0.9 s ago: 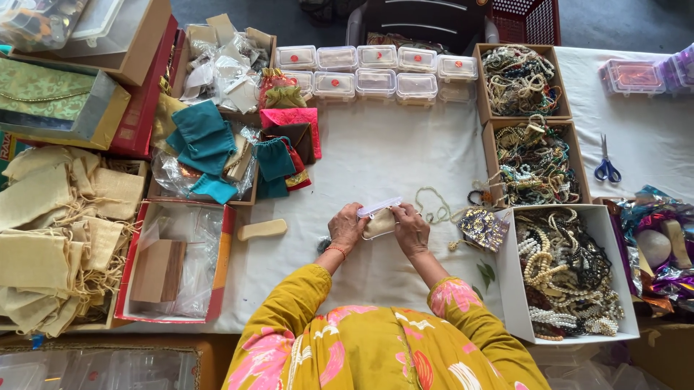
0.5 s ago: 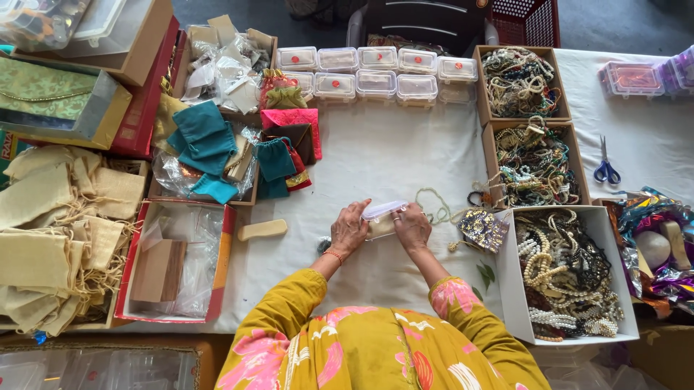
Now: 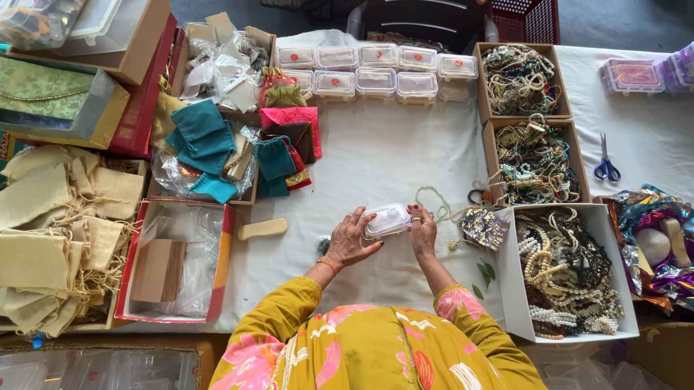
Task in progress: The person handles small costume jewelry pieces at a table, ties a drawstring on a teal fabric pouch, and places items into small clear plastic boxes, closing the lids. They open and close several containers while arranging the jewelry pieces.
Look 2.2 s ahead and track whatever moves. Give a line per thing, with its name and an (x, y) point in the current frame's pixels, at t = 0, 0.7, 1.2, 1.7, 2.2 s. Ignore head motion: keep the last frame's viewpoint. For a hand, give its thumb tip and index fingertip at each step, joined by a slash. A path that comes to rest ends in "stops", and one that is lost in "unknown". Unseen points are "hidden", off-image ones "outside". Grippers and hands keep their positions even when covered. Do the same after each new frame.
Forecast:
small clear plastic box with lid: (387, 221) (385, 224) (382, 214) (377, 209) (377, 205)
left hand: (378, 245)/(373, 214) (379, 236)/(368, 207) (366, 218)/(363, 199) (364, 208)/(362, 189) (365, 204)/(360, 185)
right hand: (415, 208)/(408, 206) (404, 218)/(404, 218) (405, 215)/(401, 205) (401, 211)/(400, 199) (403, 205)/(398, 195)

